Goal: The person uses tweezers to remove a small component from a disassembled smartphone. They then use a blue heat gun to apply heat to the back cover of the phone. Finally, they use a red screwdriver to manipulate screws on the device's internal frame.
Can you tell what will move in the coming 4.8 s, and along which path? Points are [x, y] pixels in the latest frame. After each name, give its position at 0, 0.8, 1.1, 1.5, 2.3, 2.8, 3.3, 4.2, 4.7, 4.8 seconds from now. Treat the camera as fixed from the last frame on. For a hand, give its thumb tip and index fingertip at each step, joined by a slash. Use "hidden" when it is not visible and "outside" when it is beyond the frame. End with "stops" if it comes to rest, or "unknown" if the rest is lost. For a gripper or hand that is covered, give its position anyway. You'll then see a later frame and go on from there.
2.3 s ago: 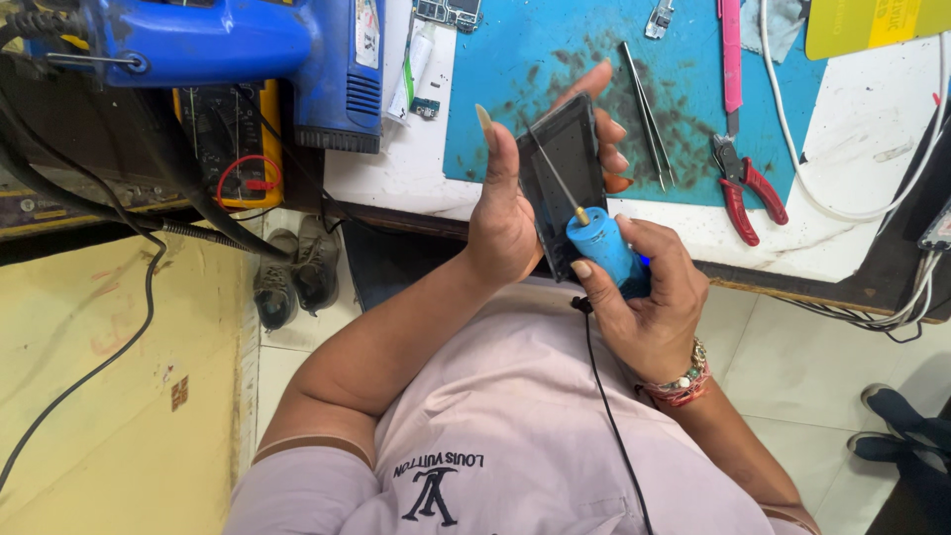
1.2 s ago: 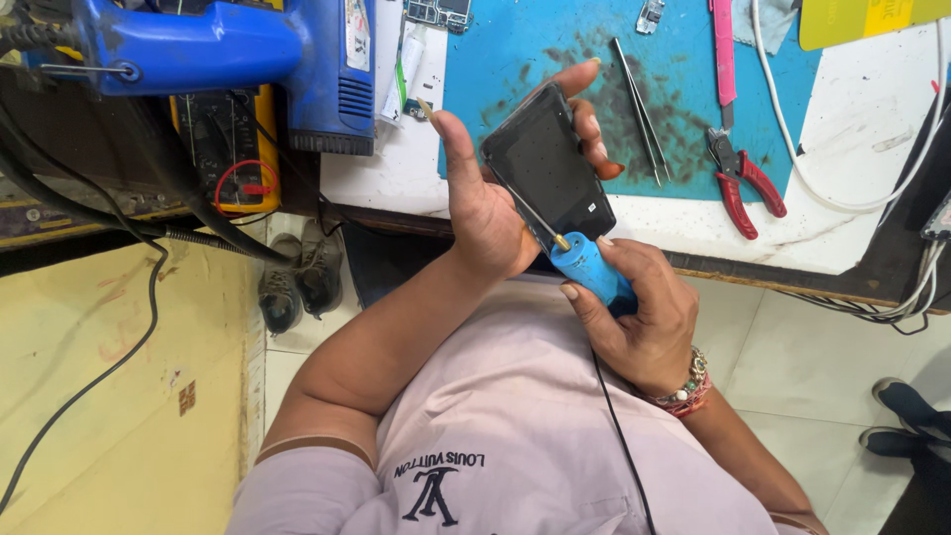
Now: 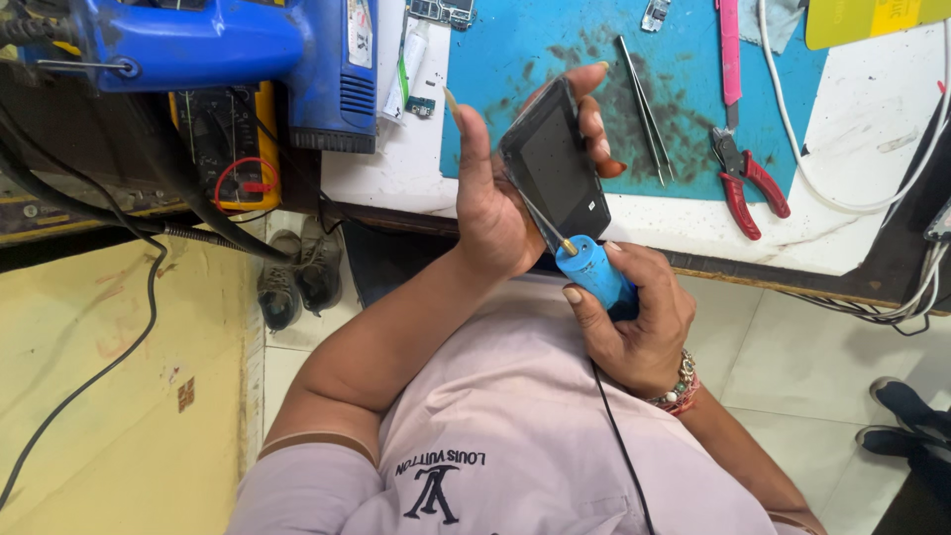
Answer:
phone back cover: [553, 166] [533, 173] [535, 173] [536, 172] [550, 191] [550, 192] [547, 193] [557, 173] [565, 118] [565, 118]
light blue rotary tool with metal rod: [597, 275] [584, 273] [583, 273] [583, 273] [620, 242] [617, 248] [610, 251] [600, 259] [699, 287] [683, 312]
left hand: [449, 113]/[593, 82] [475, 100]/[537, 134] [476, 98]/[538, 134] [476, 100]/[538, 135] [460, 120]/[591, 134] [464, 119]/[597, 136] [467, 118]/[596, 139] [450, 101]/[607, 109] [577, 271]/[588, 187] [573, 289]/[581, 272]
right hand: [567, 287]/[611, 249] [558, 288]/[597, 246] [557, 288]/[597, 244] [555, 287]/[597, 246] [588, 248]/[637, 213] [583, 254]/[632, 218] [580, 260]/[629, 222] [578, 274]/[618, 232] [669, 308]/[694, 254] [656, 343]/[662, 281]

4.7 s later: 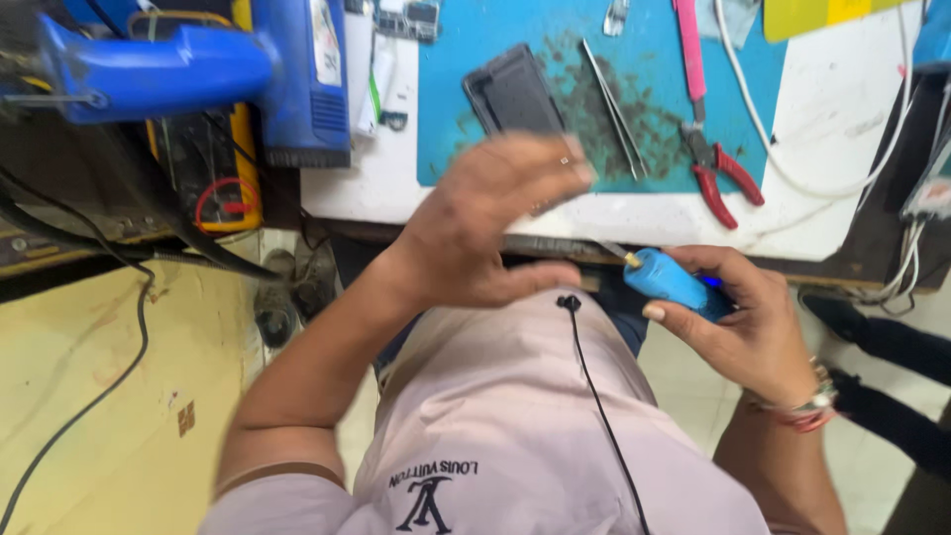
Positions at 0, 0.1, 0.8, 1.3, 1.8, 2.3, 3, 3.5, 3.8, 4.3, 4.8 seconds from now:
phone back cover: [520, 107] [520, 107] [520, 107] [520, 107] [543, 156] [561, 148] [563, 58] [505, 44] stops
light blue rotary tool with metal rod: [676, 285] [661, 310] [734, 289] [722, 158] [821, 52] [821, 52] [821, 52] [821, 52] [821, 52] [793, 35] [675, 144]
opened smartphone body: hidden hidden hidden hidden hidden hidden outside [891, 229] [635, 193] [540, 172] [527, 176]
left hand: [558, 275]/[564, 192] [556, 292]/[563, 276] [354, 265]/[349, 264] [346, 332]/[330, 346] [521, 223]/[566, 114] [547, 184]/[561, 81] [530, 86]/[521, 74] [543, 93]/[532, 59] [566, 152]/[589, 152] [520, 144]/[541, 138] [505, 151]/[523, 136]
right hand: [654, 308]/[675, 253] [643, 343]/[645, 281] [710, 308]/[708, 259] [699, 171]/[741, 132] [802, 211]/[826, 175] [950, 303]/[950, 236] outside/[937, 197] [864, 215]/[906, 159] [617, 209]/[585, 185] [789, 82]/[824, 21] [613, 161]/[684, 119]

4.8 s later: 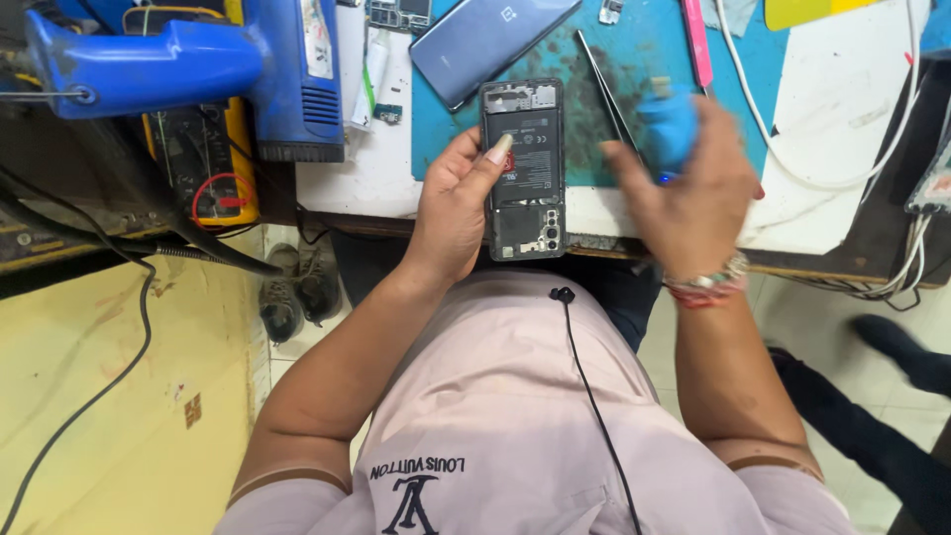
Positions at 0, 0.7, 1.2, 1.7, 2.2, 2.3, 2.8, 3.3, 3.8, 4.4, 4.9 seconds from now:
light blue rotary tool with metal rod: [672, 137] [751, 200] [668, 239] [658, 227] [676, 219] [714, 202] [898, 96] stops
opened smartphone body: [525, 169] [566, 143] [580, 138] [535, 143] [540, 147] [563, 142] [559, 166] [609, 263] [613, 281] [615, 284] [615, 293]
left hand: [501, 144]/[521, 128] [580, 136]/[581, 85] [590, 189]/[591, 111] [570, 184]/[603, 119] [586, 182]/[599, 116] [590, 182]/[589, 103] [599, 169]/[572, 125] [621, 264]/[614, 243] [622, 293]/[622, 259] [619, 306]/[618, 258] [625, 316]/[624, 274]
right hand: [614, 153]/[686, 108] [729, 199]/[767, 174] [637, 244]/[682, 216] [634, 227]/[671, 201] [646, 218]/[691, 193] [687, 199]/[737, 178] [692, 144]/[736, 112] [623, 235]/[623, 214] [625, 259]/[628, 242] [618, 280]/[630, 265] [622, 293]/[637, 260]

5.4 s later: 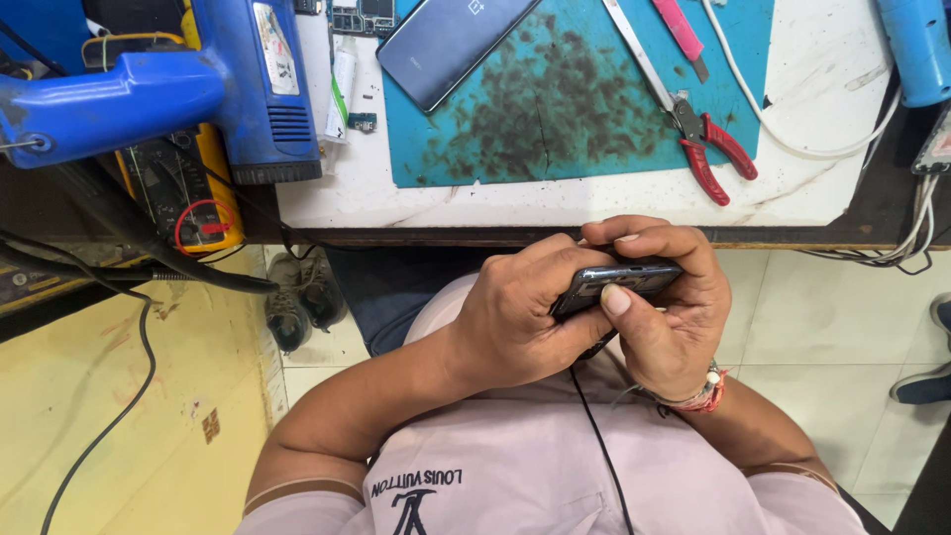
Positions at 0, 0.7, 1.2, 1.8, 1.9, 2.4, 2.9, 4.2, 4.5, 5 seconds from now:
opened smartphone body: [606, 291] [551, 156] [545, 130] [538, 121] [534, 120] [529, 124] [526, 125] [510, 148] [537, 132] [550, 143]
metal tweezers: [639, 52] [639, 52] [748, 60] [656, 149] [652, 149] [643, 151] [639, 152] [657, 15] [691, 24] [753, 39]
left hand: [618, 312]/[613, 269] [597, 166]/[580, 111] [580, 177]/[579, 100] [570, 166]/[579, 90] [568, 166]/[576, 91] [563, 165]/[569, 91] [562, 166]/[567, 93] [549, 188]/[542, 109] [552, 178]/[538, 113] [581, 175]/[541, 94]
right hand: [613, 287]/[627, 253] [674, 127]/[698, 96] [749, 30]/[768, 3] [616, 128]/[624, 103] [613, 122]/[617, 100] [602, 124]/[605, 107] [598, 119]/[600, 110] [660, 39]/[669, 27] [610, 18]/outside [547, 61]/[560, 11]

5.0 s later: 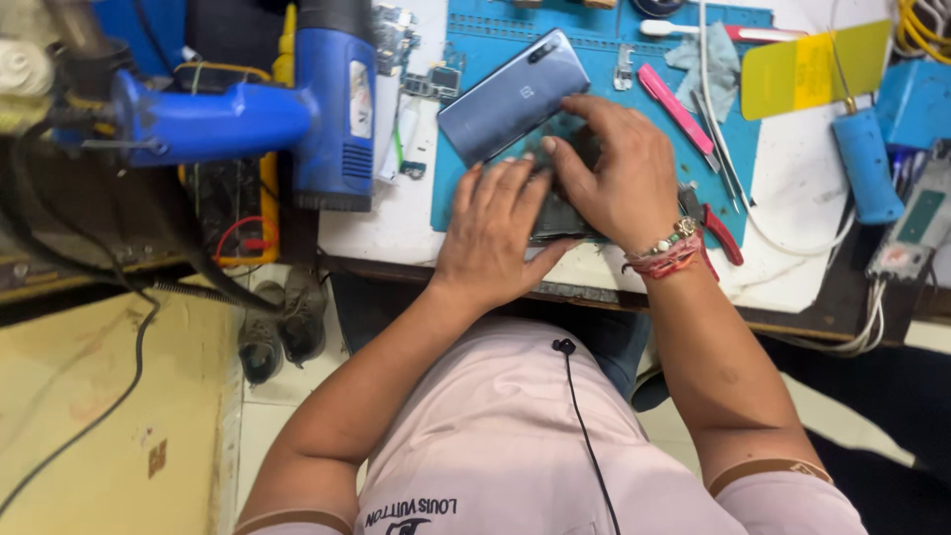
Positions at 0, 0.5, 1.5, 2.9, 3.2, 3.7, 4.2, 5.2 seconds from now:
opened smartphone body: [547, 213] [551, 210] [564, 217] [563, 214] [566, 211] [565, 212] [565, 214] [545, 214]
red screwdriver: hidden hidden [688, 359] [699, 207] [682, 211] [670, 212] [667, 203] [663, 200]
workbench tool drawer: hidden hidden [706, 348] [726, 343] stops
left hand: [571, 244]/[544, 170] [576, 254]/[529, 162] [569, 257]/[550, 191] [574, 257]/[555, 188] [575, 255]/[554, 188] [574, 256]/[554, 189] [576, 255]/[555, 188] [633, 312]/[636, 297]
right hand: [552, 144]/[568, 106] [727, 264]/[730, 270] [627, 391]/[648, 365] [701, 213]/[768, 196] [684, 217]/[741, 204] [649, 227]/[694, 215] [685, 209]/[710, 184] [695, 209]/[719, 181]

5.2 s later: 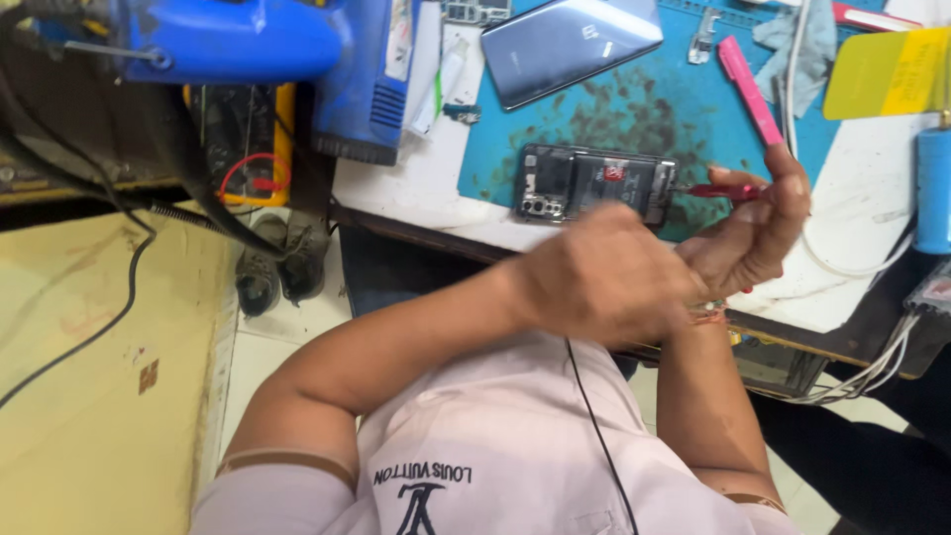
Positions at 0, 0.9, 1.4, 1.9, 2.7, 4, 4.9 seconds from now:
opened smartphone body: [594, 186] [608, 175] stops
red screwdriver: [724, 192] [733, 184] [759, 168] [736, 169] [723, 147] [733, 153] [758, 184]
left hand: [670, 309]/[678, 294] [630, 233]/[628, 200] [630, 226]/[624, 207] [627, 225]/[625, 211] [623, 223]/[622, 213] [625, 222]/[625, 210] [633, 212]/[627, 196]
right hand: [756, 208]/[796, 182] [765, 190]/[827, 171] [787, 176]/[848, 161] [746, 164]/[778, 161] [746, 145]/[769, 118] [774, 152]/[809, 118] [776, 192]/[844, 175]

